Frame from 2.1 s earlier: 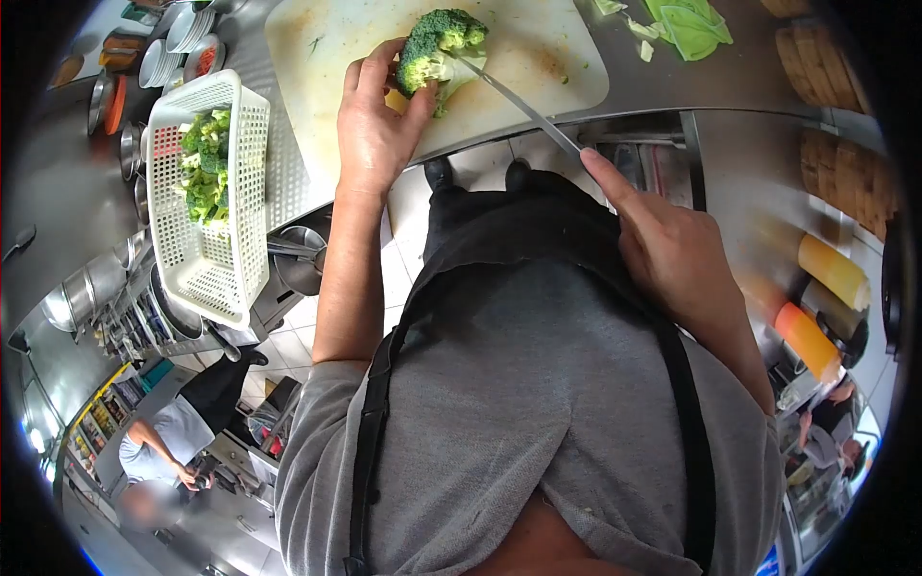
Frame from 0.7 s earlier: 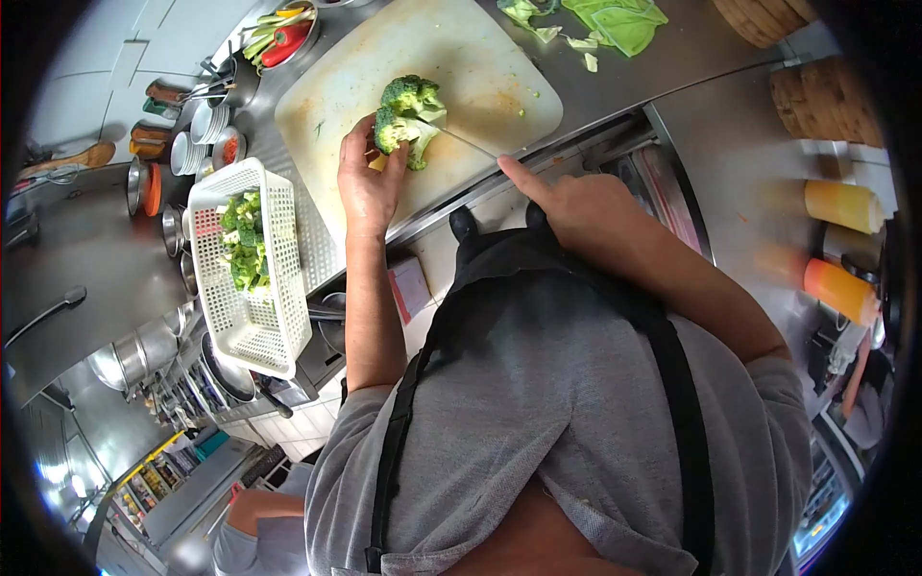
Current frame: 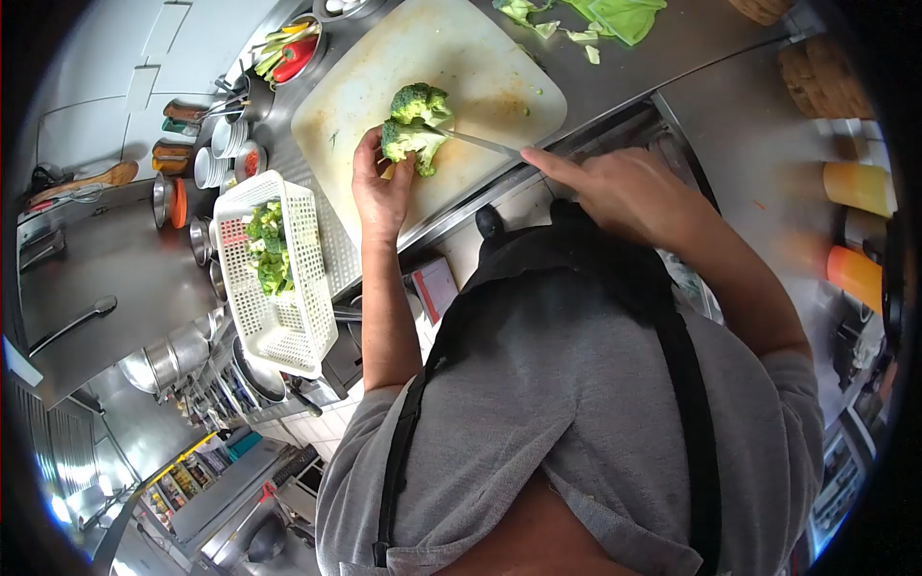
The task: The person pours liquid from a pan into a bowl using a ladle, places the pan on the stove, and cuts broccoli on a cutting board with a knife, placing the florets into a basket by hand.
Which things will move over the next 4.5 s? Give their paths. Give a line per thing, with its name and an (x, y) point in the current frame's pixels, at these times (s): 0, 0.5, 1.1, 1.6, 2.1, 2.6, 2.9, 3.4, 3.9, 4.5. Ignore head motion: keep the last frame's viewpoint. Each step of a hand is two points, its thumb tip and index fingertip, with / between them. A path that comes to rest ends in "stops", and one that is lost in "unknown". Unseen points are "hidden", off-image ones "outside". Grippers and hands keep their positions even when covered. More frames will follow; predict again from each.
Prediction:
kitchen knife: (501, 148) (495, 147) (491, 154) (489, 167) (489, 162) (504, 162) (512, 144) (492, 149) (489, 144) (525, 151)
broccoli chunk: (416, 124) (405, 130) (369, 124) (369, 124) (369, 124) (369, 124) (381, 121) (377, 128) (367, 132) (379, 131)
broccoli half: hidden hidden (410, 143) (412, 156) (412, 155) (343, 165) (333, 168) stops
small broccoli floret: hidden hidden hidden hidden hidden hidden hidden hidden (414, 144) (365, 178)
left hand: (410, 156)/(387, 131) (407, 157)/(383, 132) (401, 164)/(370, 141) (407, 169)/(375, 145) (405, 172)/(376, 142) (349, 177)/(309, 158) (415, 141)/(385, 109) (425, 143)/(394, 132) (424, 154)/(393, 140) (415, 135)/(397, 100)
right hand: (590, 189)/(529, 151) (593, 179)/(525, 143) (575, 190)/(516, 147) (585, 209)/(523, 160) (586, 201)/(522, 156) (605, 204)/(541, 152) (602, 201)/(545, 136) (588, 204)/(524, 151) (583, 193)/(520, 144) (630, 209)/(568, 153)

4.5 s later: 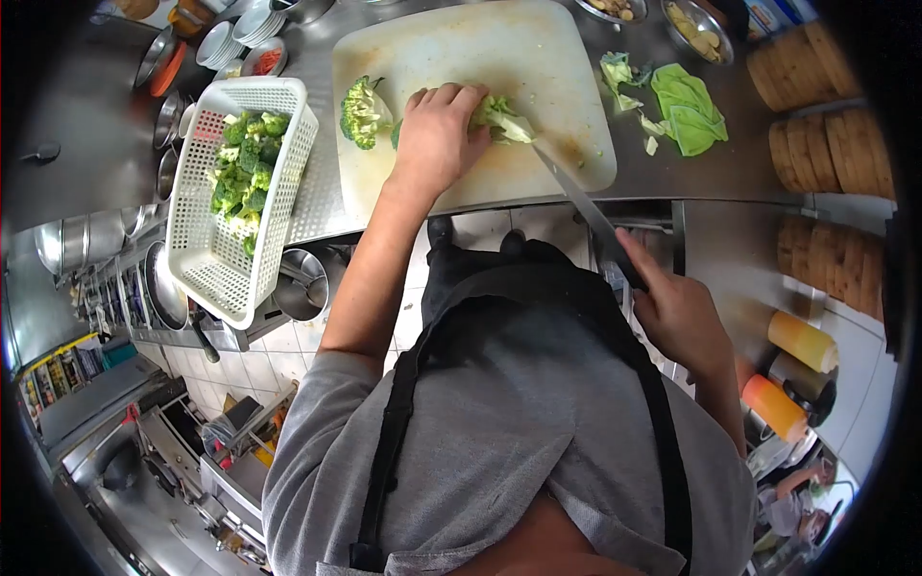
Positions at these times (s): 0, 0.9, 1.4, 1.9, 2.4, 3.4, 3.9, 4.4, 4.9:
kitchen knife: (585, 206) (595, 187) (584, 191) (595, 169) (583, 156) (581, 155) (582, 156) (576, 156) (571, 150)
broccoli chunk: (496, 118) (504, 126) (530, 140) (522, 123) (388, 93) (436, 122) (439, 131) (172, 218) hidden
left hand: (478, 129)/(484, 88) (500, 140)/(475, 105) (541, 168)/(502, 143) (511, 152)/(494, 122) (397, 101)/(451, 69) (445, 122)/(462, 87) (428, 106)/(473, 97) (153, 212)/(179, 195) (199, 254)/(193, 251)
right hand: (645, 296)/(625, 230) (641, 281)/(629, 212) (618, 277)/(610, 211) (620, 247)/(617, 178) (617, 239)/(614, 175) (613, 240)/(610, 179) (615, 241)/(612, 180) (615, 232)/(605, 167) (618, 219)/(602, 156)

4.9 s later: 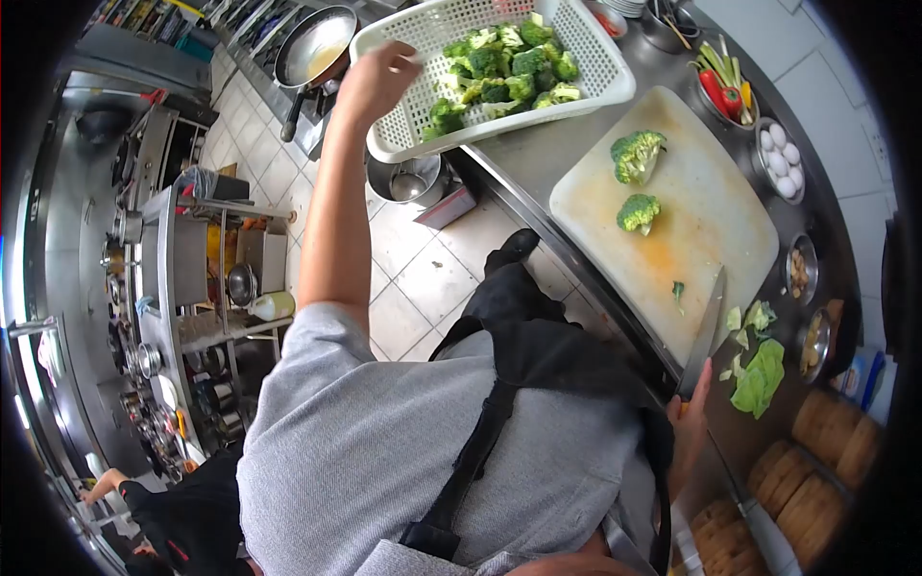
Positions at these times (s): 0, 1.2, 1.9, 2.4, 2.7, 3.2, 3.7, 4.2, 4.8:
kitchen knife: (705, 334) (707, 330) (708, 326) (708, 336) (706, 343) (673, 338) (673, 334) (714, 366) (708, 380)
small broccoli floret: (638, 213) (638, 213) (638, 213) (640, 214) (650, 221) (663, 242) (673, 250) (713, 282) (707, 269)
left hand: (418, 66)/(410, 56) (407, 50)/(426, 30) (519, 103)/(516, 81) (633, 235)/(634, 190) (642, 231)/(646, 202) (645, 246)/(665, 223) (654, 254)/(672, 227) (658, 254)/(678, 234) (695, 273)/(712, 256)
right hand: (680, 398)/(714, 358) (680, 396)/(714, 356) (680, 395)/(710, 354) (683, 394)/(715, 361) (677, 405)/(712, 370) (655, 421)/(687, 373) (649, 418)/(678, 368) (676, 428)/(710, 388) (675, 438)/(709, 403)

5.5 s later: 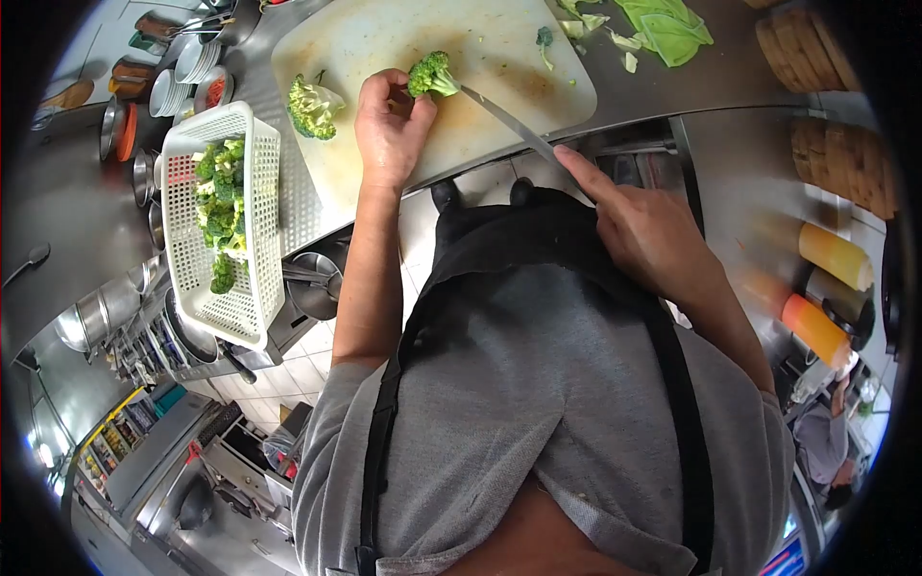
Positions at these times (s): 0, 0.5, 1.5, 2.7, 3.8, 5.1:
kitchen knife: (524, 134) (520, 134) (551, 128) (561, 107) (394, 135) (490, 100)
broccoli half: (314, 107) (314, 107) (314, 107) (314, 107) (340, 102) (356, 61)
small broccoli floret: (432, 75) (432, 77) (402, 86) hidden hidden hidden
left hand: (426, 97)/(408, 83) (427, 100)/(409, 86) (401, 103)/(394, 74) (111, 259)/(102, 217) (336, 134)/(306, 112) (336, 79)/(322, 51)
right hand: (608, 217)/(567, 149) (600, 212)/(558, 143) (618, 197)/(585, 127) (622, 173)/(594, 105) (500, 181)/(427, 140) (558, 163)/(526, 93)

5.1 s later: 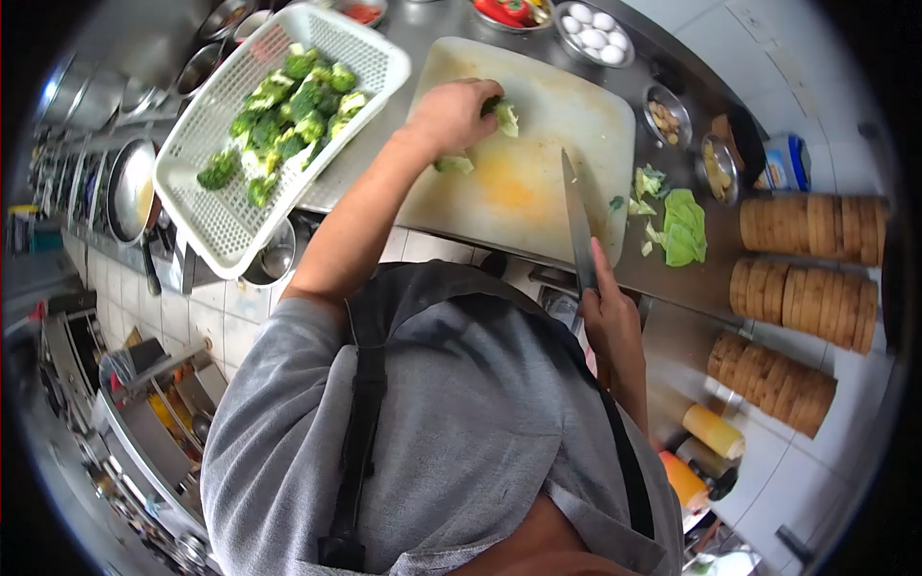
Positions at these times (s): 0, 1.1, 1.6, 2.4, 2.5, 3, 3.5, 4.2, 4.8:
kitchen knife: (579, 228) (565, 232) (571, 228) (594, 220) (614, 222) (592, 236) (589, 231) (567, 236) (559, 216)
broccoli half: (500, 115) (525, 158) (528, 164) (529, 164) (534, 154) (491, 104) hidden hidden hidden
long-stemmed broccoli floret: (452, 163) (452, 163) (452, 163) (452, 163) (452, 163) (452, 163) (452, 163) (458, 161) (456, 139)
left hand: (488, 118)/(495, 88) (516, 168)/(515, 144) (525, 177)/(516, 149) (524, 178)/(521, 148) (527, 164)/(524, 139) (503, 87)/(522, 92) (398, 118)/(367, 71) (459, 172)/(448, 141) (456, 153)/(442, 123)
right hand: (592, 293)/(603, 240) (579, 306)/(583, 251) (582, 302)/(588, 248) (602, 288)/(610, 237) (618, 285)/(632, 238) (597, 292)/(609, 246) (604, 288)/(610, 241) (582, 289)/(587, 248) (572, 295)/(584, 233)

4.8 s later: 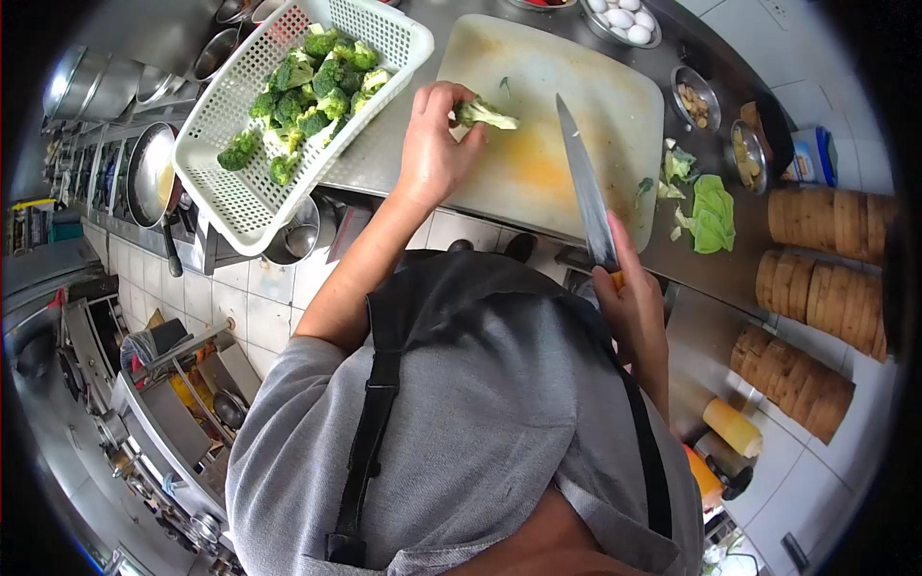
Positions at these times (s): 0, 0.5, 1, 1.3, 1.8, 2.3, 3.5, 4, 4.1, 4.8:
kitchen knife: (588, 194) (587, 194) (575, 186) (574, 191) (571, 185) stops
long-stemmed broccoli floret: (483, 114) (334, 40) hidden hidden hidden hidden hidden hidden hidden hidden
round broccoli floret: hidden hidden hidden hidden hidden hidden hidden hidden (280, 114) (238, 91)
left hand: (482, 128)/(467, 97) (353, 64)/(279, 36) (291, 66)/(273, 40) (243, 101)/(230, 100) (306, 103)/(300, 61) (223, 60)/(243, 45) (278, 98)/(261, 79) (270, 128)/(256, 100) (286, 139)/(273, 107) (220, 112)/(230, 76)
right hand: (601, 277)/(614, 213) (597, 271)/(610, 214) (592, 251)/(600, 199) (591, 254)/(596, 202) (588, 249)/(595, 197) (587, 250)/(596, 199) (589, 246)/(598, 198) stops

